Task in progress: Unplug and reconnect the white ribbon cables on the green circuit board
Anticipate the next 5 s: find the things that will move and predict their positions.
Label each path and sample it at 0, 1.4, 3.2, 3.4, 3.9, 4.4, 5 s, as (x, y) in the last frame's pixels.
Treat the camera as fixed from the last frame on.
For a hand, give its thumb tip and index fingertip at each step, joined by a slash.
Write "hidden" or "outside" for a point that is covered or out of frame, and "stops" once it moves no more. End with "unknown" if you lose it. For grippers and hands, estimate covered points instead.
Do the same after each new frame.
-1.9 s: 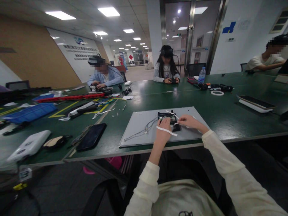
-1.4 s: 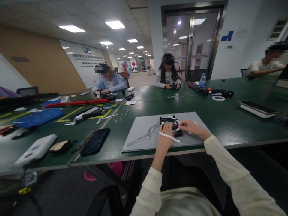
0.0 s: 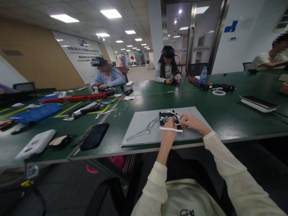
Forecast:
long white ribbon strip: (171, 129) (170, 128) (156, 109) (155, 119) (148, 122) (150, 125) (149, 125)
left hand: (174, 124)/(174, 122) (171, 125)/(172, 124) (166, 126)/(168, 124) (152, 127)/(156, 124) (149, 131)/(149, 124) (148, 132)/(148, 125) (147, 132)/(149, 128)
right hand: (181, 124)/(180, 121) (185, 121)/(184, 119) (164, 114)/(161, 112) (158, 121)/(155, 120) (154, 127)/(150, 126) (152, 128)/(149, 126) (152, 124)/(148, 123)

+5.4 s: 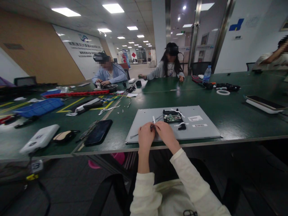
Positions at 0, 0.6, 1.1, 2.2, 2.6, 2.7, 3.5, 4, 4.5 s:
flat gray display panel: (171, 124) (171, 124) (171, 124) (171, 124) (171, 124) (171, 124) (171, 124) (172, 124) (177, 121)
small black screwdriver: hidden hidden hidden hidden hidden hidden (146, 124) (146, 125) (149, 129)
left hand: (153, 128)/(154, 125) (154, 128)/(156, 120) (153, 128)/(155, 120) (153, 125)/(155, 121) (155, 124)/(157, 121) (155, 124)/(157, 121) (147, 122)/(147, 114) (147, 123)/(146, 115) (149, 124)/(153, 120)
right hand: (157, 126)/(154, 128) (157, 127)/(153, 128) (157, 126)/(153, 127) (157, 133)/(153, 130) (154, 140)/(154, 129) (154, 140)/(154, 129) (158, 140)/(156, 134) (160, 142)/(157, 133) (161, 132)/(160, 123)

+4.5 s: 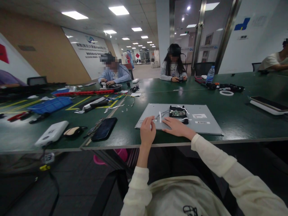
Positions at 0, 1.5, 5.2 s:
green circuit board in black bracket with gray wires: (178, 112) (178, 112) (226, 102)
flat gray display panel: (178, 119) (231, 114) (233, 114)
left hand: (151, 122)/(155, 118) (154, 123)/(157, 122) (158, 125)/(161, 126)
right hand: (163, 130)/(162, 121) (200, 106)/(205, 105) (227, 104)/(230, 103)

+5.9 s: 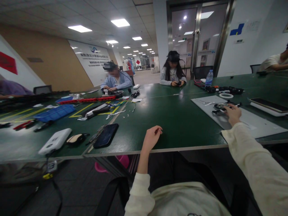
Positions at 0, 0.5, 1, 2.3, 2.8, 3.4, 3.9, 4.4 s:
green circuit board in black bracket with gray wires: (223, 104) (221, 103) (225, 97) (170, 115) (167, 120) (173, 120) stops
long white ribbon strip: (209, 104) (209, 104) (209, 104) (209, 104) (209, 104) (208, 105) (206, 104) (199, 98)
left hand: (160, 130)/(163, 131) (159, 130)/(163, 131) (160, 130)/(163, 131) (160, 130)/(163, 131) (158, 129)/(161, 129) (159, 128)/(162, 128) (169, 111)/(169, 107) (168, 114)/(169, 112)

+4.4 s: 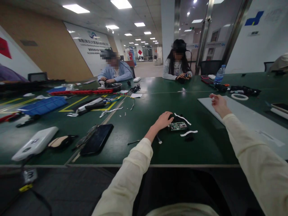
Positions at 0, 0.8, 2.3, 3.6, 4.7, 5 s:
green circuit board in black bracket with gray wires: (177, 125) hidden (180, 125) (177, 114) (175, 117) (177, 117)
flat gray display panel: (248, 123) (248, 123) (248, 123) (223, 127) (215, 122) (217, 123)
long white ribbon strip: (213, 100) (162, 127) (166, 129) (162, 126) stops
short white ribbon strip: (189, 133) (189, 133) (189, 133) (189, 133) (231, 106) (227, 105)
right hand: (215, 96)/(210, 95) (161, 125)/(162, 117) (214, 114)/(219, 113) (193, 125)/(187, 124) (223, 114)/(230, 108) (220, 113)/(227, 107)

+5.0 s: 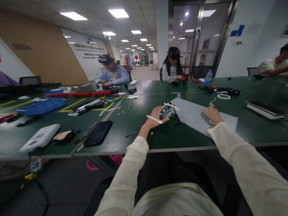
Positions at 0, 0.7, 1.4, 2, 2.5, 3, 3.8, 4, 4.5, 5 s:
green circuit board in black bracket with gray wires: (168, 112) (172, 112) (178, 121) (176, 122) (176, 122) (174, 122) (179, 121) (180, 121) (177, 120) (176, 120)
flat gray display panel: (202, 118) (180, 126) (179, 127) (175, 128) stops
long white ribbon strip: (154, 119) (156, 115) (164, 123) (150, 128) (132, 147) (130, 147) (127, 147) (126, 146) (124, 149) (124, 149)
short white ribbon strip: (211, 103) (184, 103) (186, 103) (186, 103) (183, 100) (176, 109) (183, 109) (184, 108) (181, 108) (180, 108)
small black screwdriver: hidden hidden hidden hidden (137, 137) (136, 137) (133, 136) (133, 137) (131, 139) (129, 138)
left hand: (168, 120)/(165, 107) (172, 119)/(171, 104) (177, 128)/(175, 113) (161, 126)/(157, 116) (140, 134)/(138, 129) (139, 136)/(138, 131) (137, 136)/(136, 132) (136, 135)/(137, 132) (135, 136)/(136, 135) (133, 137)/(133, 136)
right hand: (205, 110)/(211, 104) (183, 113)/(183, 106) (184, 110)/(184, 104) (184, 110)/(184, 105) (182, 119)/(182, 103) (179, 129)/(175, 111) unknown

